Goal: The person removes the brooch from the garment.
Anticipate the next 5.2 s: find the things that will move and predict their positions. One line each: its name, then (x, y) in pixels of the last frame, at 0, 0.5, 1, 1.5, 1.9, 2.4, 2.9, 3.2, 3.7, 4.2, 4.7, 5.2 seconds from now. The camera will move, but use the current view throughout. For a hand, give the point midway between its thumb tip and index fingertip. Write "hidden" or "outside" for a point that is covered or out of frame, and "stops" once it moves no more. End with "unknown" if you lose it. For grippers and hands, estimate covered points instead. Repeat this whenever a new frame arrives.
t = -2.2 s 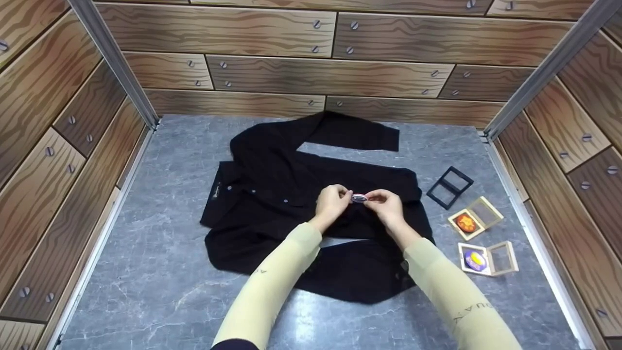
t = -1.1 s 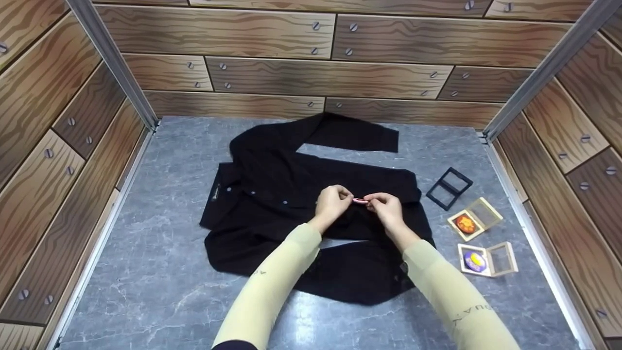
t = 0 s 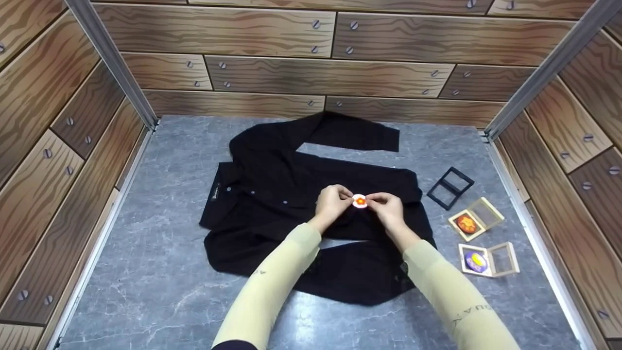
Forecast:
round white-pink brooch with orange flower: (360, 201) (359, 201) (358, 200) (359, 200) (360, 200) (361, 200) (361, 200) (362, 200) (364, 201) (368, 201) (374, 201) (384, 199)
right hand: (374, 204) (373, 204) (373, 203) (373, 202) (371, 202) (374, 201) (374, 201) (374, 201) (377, 202) (381, 202) (387, 202) (397, 201)

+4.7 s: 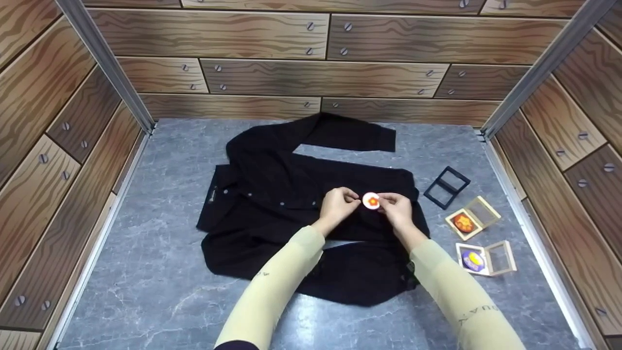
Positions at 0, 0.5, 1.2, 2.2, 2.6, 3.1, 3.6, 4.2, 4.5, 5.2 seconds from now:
round white-pink brooch with orange flower: (371, 201) (381, 199) (389, 201) (399, 198) (403, 199) (410, 197) (418, 199) (426, 199) (430, 199) (437, 195)
left hand: (366, 204) (369, 205) (373, 208) (379, 209) (380, 210) (383, 211) (389, 214) (394, 219) (397, 221) (395, 224)
right hand: (384, 202) (394, 201) (402, 202) (411, 200) (415, 201) (422, 199) (431, 201) (439, 202) (443, 202) (448, 201)

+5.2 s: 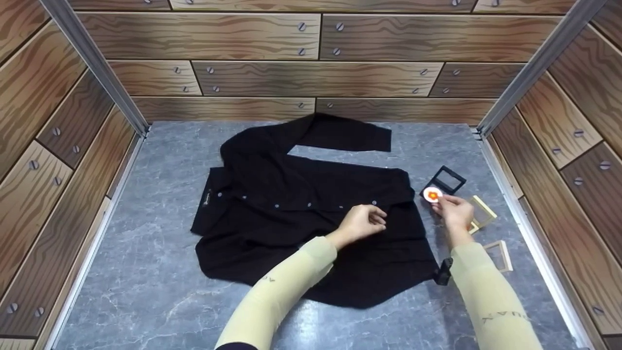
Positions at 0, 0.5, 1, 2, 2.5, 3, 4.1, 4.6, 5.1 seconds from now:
left hand: (391, 225) (387, 227) (383, 227) (374, 228) (365, 228) (356, 229) (341, 226) (330, 228) (319, 225)
right hand: (444, 201) (446, 201) (445, 200) (444, 202) (443, 202) (449, 202) (438, 204) (419, 204) (411, 205)

